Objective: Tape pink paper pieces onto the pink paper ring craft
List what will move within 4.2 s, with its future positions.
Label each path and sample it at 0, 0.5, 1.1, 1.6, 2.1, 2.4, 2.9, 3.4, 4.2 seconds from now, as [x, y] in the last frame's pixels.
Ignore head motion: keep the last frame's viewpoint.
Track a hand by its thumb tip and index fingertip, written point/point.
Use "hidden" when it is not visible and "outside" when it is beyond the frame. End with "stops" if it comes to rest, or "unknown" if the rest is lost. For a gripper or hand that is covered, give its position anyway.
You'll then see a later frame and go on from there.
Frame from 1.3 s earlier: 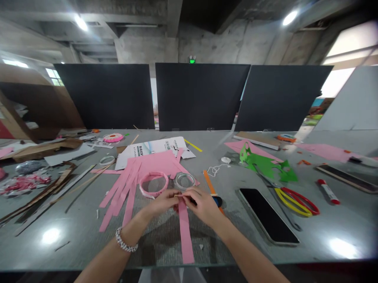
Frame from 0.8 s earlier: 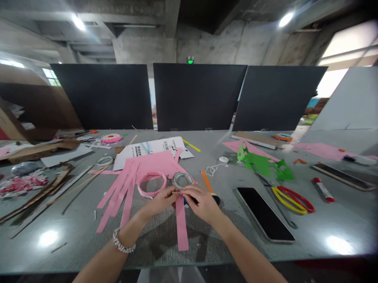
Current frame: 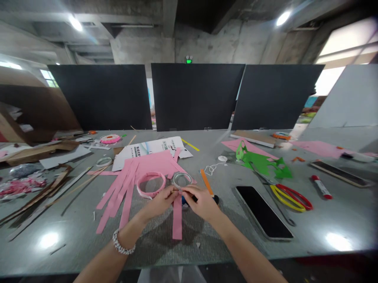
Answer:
pink paper strip: [178, 215] [178, 213] [180, 209] [179, 209] [176, 205] [178, 203] [176, 200] [174, 199] [177, 195]
left hand: [179, 191]/[178, 198] [179, 191]/[178, 198] [181, 192]/[180, 193] [181, 194]/[179, 193] [179, 192]/[176, 187] [179, 189]/[178, 192] stops
right hand: [185, 192]/[179, 191] [184, 195]/[180, 195] [185, 194]/[183, 197] [182, 196]/[179, 197] [181, 195]/[177, 192] [182, 194]/[178, 195] [182, 194]/[179, 194] [179, 194]/[179, 196] [182, 194]/[179, 193]

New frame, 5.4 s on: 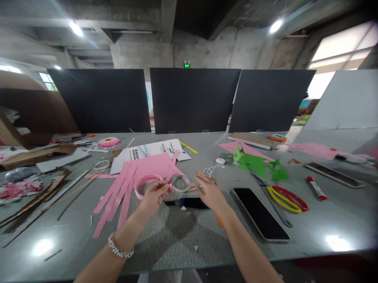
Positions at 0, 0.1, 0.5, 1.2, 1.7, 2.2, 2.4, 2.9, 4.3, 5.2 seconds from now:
pink paper strip: [170, 188] [172, 189] [180, 191] [184, 205] [179, 216] [180, 216] [180, 216] hidden [177, 226] [162, 206]
white tape roll: [180, 183] [180, 183] [180, 183] [180, 183] [180, 183] [180, 183] [180, 183] [180, 183] [180, 183] [174, 187]
left hand: [170, 185]/[168, 185] [171, 186]/[170, 187] [178, 194]/[177, 184] [183, 210]/[187, 201] [177, 221]/[179, 215] [176, 221]/[177, 215] [174, 220]/[178, 216] [173, 214]/[177, 207] [177, 233]/[180, 220] [162, 209]/[165, 207]
right hand: [195, 186]/[190, 180] [186, 189]/[184, 180] [181, 189]/[182, 190] [186, 206]/[186, 205] [182, 216]/[181, 215] [183, 214]/[184, 213] [181, 214]/[184, 214] [176, 208]/[182, 197] [176, 226]/[184, 207] [171, 183]/[169, 185]

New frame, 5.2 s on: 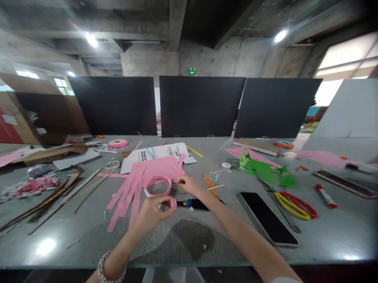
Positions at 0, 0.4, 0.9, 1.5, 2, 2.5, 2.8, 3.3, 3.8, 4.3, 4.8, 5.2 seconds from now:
pink paper strip: [174, 204] [187, 199] [195, 209] [196, 220] [194, 222] [197, 223] [198, 229] [190, 214] [199, 228] [202, 237] [204, 236] [206, 239]
white tape roll: [183, 189] [180, 190] [186, 198] [188, 209] [186, 211] [184, 208] [183, 211] [188, 211] [191, 216] stops
left hand: [173, 206]/[176, 205] [187, 201]/[187, 202] [198, 210]/[194, 215] [198, 222]/[197, 225] [196, 227]/[197, 227] [199, 230]/[200, 223] [200, 236]/[201, 229] [189, 220]/[192, 214] [197, 231]/[204, 223] [199, 239]/[210, 232] [202, 238]/[210, 232] [204, 245]/[208, 232]
right hand: [180, 184]/[177, 186] [188, 183]/[187, 184] [194, 190]/[195, 192] [199, 205]/[199, 206] [195, 201]/[197, 206] [196, 189]/[194, 187] [199, 190]/[199, 184] [203, 192]/[200, 190] [209, 230]/[206, 204] [210, 230]/[212, 203] [210, 227]/[213, 207] [211, 229]/[210, 237]

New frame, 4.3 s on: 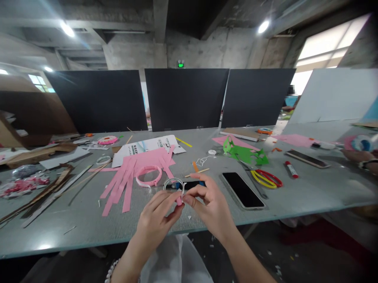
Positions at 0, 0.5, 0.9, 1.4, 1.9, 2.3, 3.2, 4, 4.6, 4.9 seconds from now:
pink paper strip: [179, 200] [180, 200] [182, 202] [181, 205] [181, 210] [182, 217] [177, 211] [178, 210] [176, 211] [175, 212]
left hand: [178, 203]/[184, 195] [180, 203]/[184, 194] [182, 207]/[183, 196] [182, 212]/[183, 198] [181, 216]/[182, 202] [182, 223]/[186, 210] [177, 217]/[182, 206] [175, 217]/[181, 205] [175, 217]/[176, 206] [173, 220]/[173, 208]
right hand: [186, 195]/[189, 175] [186, 192]/[189, 179] [185, 193]/[186, 200] [192, 204]/[190, 196] [190, 208]/[184, 209] [188, 214]/[185, 220] [185, 209]/[182, 216] [186, 206]/[184, 211] [190, 200]/[190, 204] [184, 205]/[185, 212]

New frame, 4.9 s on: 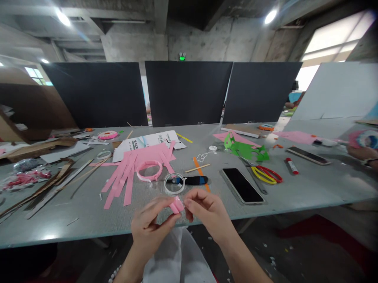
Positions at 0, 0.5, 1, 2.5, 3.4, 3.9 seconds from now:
pink paper strip: [177, 206] [178, 205] [175, 206] [183, 206] [185, 205] [185, 200]
left hand: [174, 213]/[175, 202] [177, 211]/[179, 200] [176, 214]/[173, 200] [181, 213]/[183, 199] [188, 212]/[187, 196] [186, 206]/[185, 192]
right hand: [185, 199]/[186, 205] [191, 203]/[189, 207] [236, 204]/[235, 194] [185, 201]/[188, 206] [191, 199]/[189, 204] [183, 197]/[185, 203]

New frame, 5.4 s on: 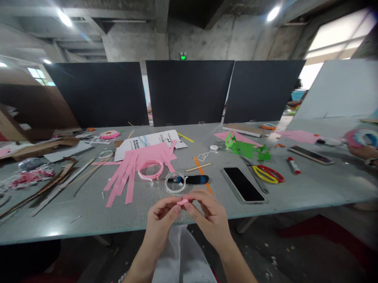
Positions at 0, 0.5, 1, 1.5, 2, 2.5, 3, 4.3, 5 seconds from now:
pink paper strip: [183, 202] [182, 203] [185, 189] [180, 169] [177, 153] [174, 134] [172, 133] [168, 136] hidden
pink paper ring: [151, 169] [151, 169] [151, 169] [151, 164] [154, 146] [162, 125] [161, 126] [165, 125] [149, 145]
left hand: [179, 206]/[180, 198] [181, 205]/[179, 200] [151, 187]/[153, 177] [151, 175]/[154, 178] [156, 160]/[156, 161] [171, 148]/[173, 145] [171, 150]/[173, 148] [160, 137]/[171, 153] [160, 153]/[158, 166]
right hand: [188, 203]/[184, 198] [185, 203]/[181, 201] [184, 191]/[187, 189] [180, 169]/[179, 171] [178, 153]/[177, 153] [178, 136]/[177, 131] [177, 138]/[175, 135] [173, 136]/[175, 139] [189, 133]/[185, 137]

